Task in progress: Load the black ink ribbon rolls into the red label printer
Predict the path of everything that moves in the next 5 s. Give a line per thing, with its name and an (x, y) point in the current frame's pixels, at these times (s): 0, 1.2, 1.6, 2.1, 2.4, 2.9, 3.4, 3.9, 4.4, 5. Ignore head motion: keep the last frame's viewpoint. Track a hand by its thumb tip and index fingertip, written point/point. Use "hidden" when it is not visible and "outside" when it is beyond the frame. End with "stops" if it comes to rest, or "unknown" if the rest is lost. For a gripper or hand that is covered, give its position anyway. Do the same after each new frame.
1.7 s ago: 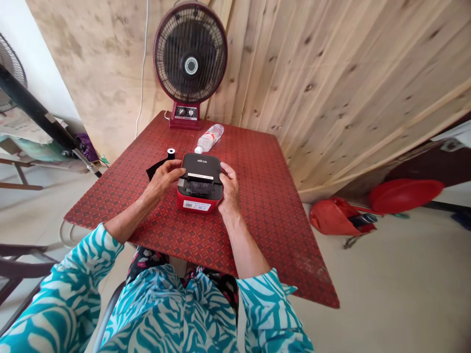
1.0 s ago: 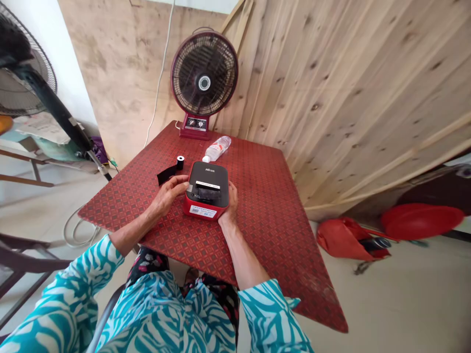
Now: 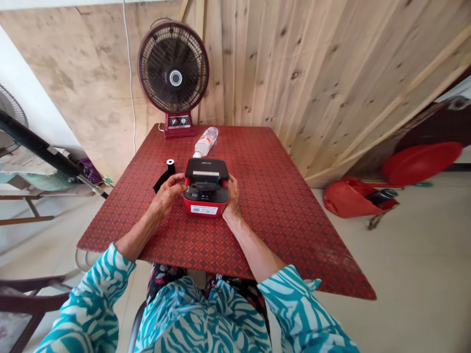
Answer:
red label printer with black lid: (206, 191) (201, 183) stops
black ink ribbon roll: (170, 166) (170, 166) (170, 166) (170, 166) (170, 166) (170, 166) (173, 164) (177, 158) (215, 180) (211, 179)
black ink ribbon roll: hidden hidden (211, 173) (214, 171) (161, 135) (163, 157) stops

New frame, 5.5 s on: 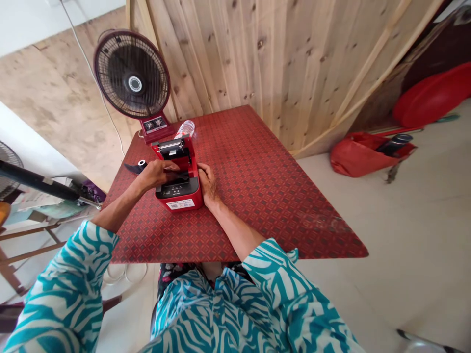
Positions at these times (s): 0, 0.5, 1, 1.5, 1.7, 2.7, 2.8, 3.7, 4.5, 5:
left hand: (175, 178)/(178, 173) (175, 179)/(175, 179) (174, 203)/(178, 201) (176, 208)/(177, 201) (176, 209)/(178, 201) (167, 182)/(165, 168) (166, 182)/(165, 170) (163, 186)/(166, 171) (163, 192)/(166, 172) (159, 175)/(162, 174)
right hand: (200, 169)/(196, 165) (200, 170)/(197, 165) (201, 171)/(198, 166) (197, 141)/(193, 142) (199, 157)/(197, 162) (197, 168)/(199, 155) (197, 169)/(199, 156) (198, 169)/(201, 162) (203, 167)/(201, 162) (202, 167)/(199, 164)

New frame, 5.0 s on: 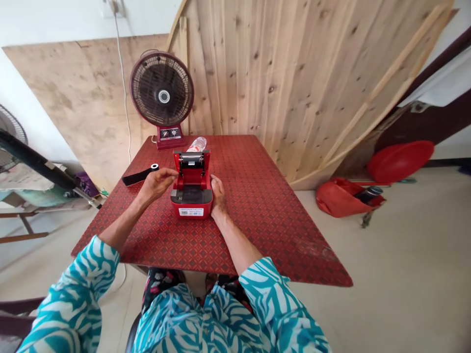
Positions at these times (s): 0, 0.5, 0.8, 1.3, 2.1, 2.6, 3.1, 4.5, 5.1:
black ink ribbon roll: (192, 178) (191, 184) (191, 183) (160, 146) (169, 167) stops
black ink ribbon roll: (155, 169) (155, 169) (155, 169) (155, 169) (155, 169) (155, 171) (160, 176) (194, 178) (193, 177)
left hand: (176, 179)/(177, 179) (192, 183)/(195, 189) (191, 188)/(194, 188) (160, 155)/(160, 142) (148, 154)/(148, 152) (155, 174)/(159, 166) (154, 168)/(153, 167) (193, 188)/(187, 180) (191, 183)/(185, 178)
right hand: (215, 180)/(210, 177) (212, 180)/(207, 176) (212, 180)/(207, 176) (213, 181)/(209, 177) (213, 182)/(210, 178) (213, 181)/(210, 179) (212, 180)/(210, 178) (189, 188)/(194, 169) (232, 173)/(233, 163)

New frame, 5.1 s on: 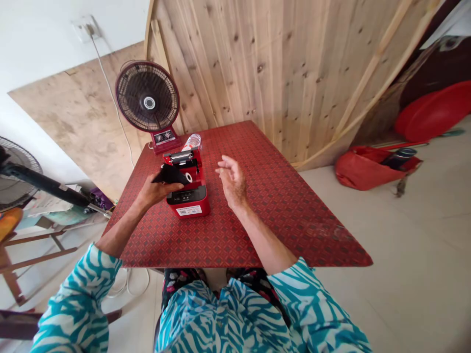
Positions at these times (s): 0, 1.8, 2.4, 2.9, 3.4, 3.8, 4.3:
black ink ribbon roll: (182, 177) (185, 190) hidden hidden hidden hidden (186, 177)
left hand: (182, 184)/(177, 179) (184, 209)/(189, 206) (179, 208)/(183, 202) (174, 187)/(172, 177) (172, 195)/(173, 179) (174, 198)/(174, 179) (173, 197)/(175, 183)
right hand: (221, 166)/(221, 155) (199, 151)/(194, 156) (202, 179)/(201, 177) (203, 181)/(204, 170) (209, 181)/(207, 174) stops

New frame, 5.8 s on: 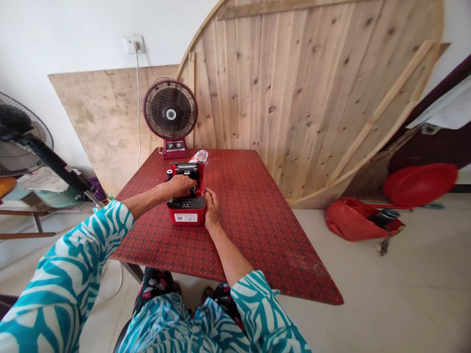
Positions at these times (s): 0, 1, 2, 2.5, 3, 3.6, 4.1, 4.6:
black ink ribbon roll: (170, 175) (170, 175) (167, 167) (186, 182) (188, 189) (189, 196) (188, 198) (183, 197)
black ink ribbon roll: (187, 189) (152, 179) stops
left hand: (186, 192)/(193, 189) (156, 181)/(153, 178) (169, 170)/(169, 166) (185, 189)/(186, 181) (189, 194)/(192, 194) (186, 197)/(185, 197) (184, 211)/(185, 212) (181, 212)/(183, 213)
right hand: (207, 193)/(204, 189) (208, 194)/(205, 190) (208, 193)/(205, 190) (207, 192)/(204, 189) (207, 191)/(203, 188) (207, 192)/(204, 189) (208, 193)/(204, 189) (207, 161)/(200, 164)

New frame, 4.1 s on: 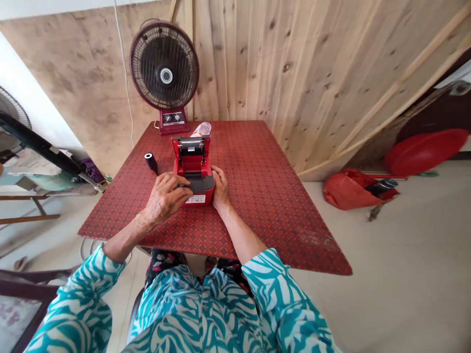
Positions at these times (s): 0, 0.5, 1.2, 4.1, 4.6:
black ink ribbon roll: (194, 179) (190, 179) hidden (193, 171) (195, 168)
left hand: (189, 193)/(190, 195) (186, 195)/(188, 196) (174, 170)/(173, 166) (199, 167)/(200, 166) (195, 172)/(202, 171)
right hand: (213, 172)/(209, 167) (213, 135)/(204, 139) (207, 172)/(208, 159) (215, 175)/(211, 170) (215, 175)/(211, 170)

